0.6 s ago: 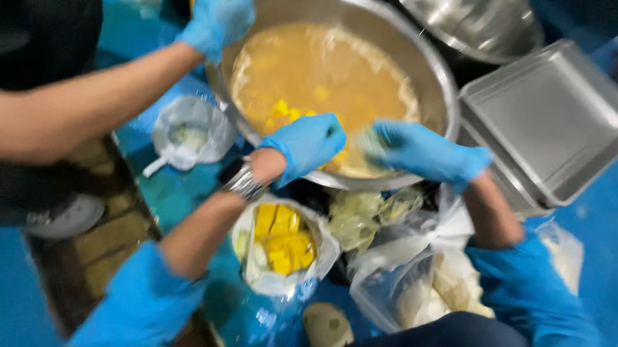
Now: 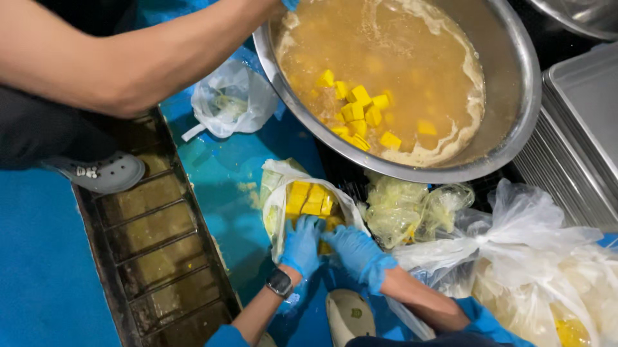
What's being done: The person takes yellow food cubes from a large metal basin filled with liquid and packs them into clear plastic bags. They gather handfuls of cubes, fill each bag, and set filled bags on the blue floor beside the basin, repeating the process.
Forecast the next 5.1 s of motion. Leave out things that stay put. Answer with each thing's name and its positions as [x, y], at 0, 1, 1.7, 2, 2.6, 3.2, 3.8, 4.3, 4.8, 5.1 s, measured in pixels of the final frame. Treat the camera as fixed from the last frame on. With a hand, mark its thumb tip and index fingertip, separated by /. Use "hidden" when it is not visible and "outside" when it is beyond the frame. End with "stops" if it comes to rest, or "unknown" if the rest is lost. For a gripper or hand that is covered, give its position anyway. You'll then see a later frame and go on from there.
clear bag of yellow cubes: [323, 236] [292, 256] [285, 270] [292, 272] [289, 268] [287, 261] [384, 91] [372, 95] [368, 89] [371, 85]
white plastic carrier bag: [307, 217] [295, 229] [301, 240] [307, 237] stops
left hand: [327, 255]/[323, 222] [291, 286]/[290, 270] [264, 239]/[274, 242] [284, 246]/[293, 238] [252, 260]/[282, 254] [276, 256]/[277, 237] [378, 102]/[367, 78] [377, 77]/[360, 72] [363, 71]/[337, 72] [367, 81]/[352, 73]
right hand: [330, 257]/[326, 236] [297, 279]/[295, 272] [304, 301]/[315, 296] [295, 279]/[305, 271] [321, 222]/[279, 240] [298, 253]/[285, 236] [392, 94]/[384, 65] [381, 64]/[385, 66] [373, 68]/[389, 57] [376, 69]/[385, 70]

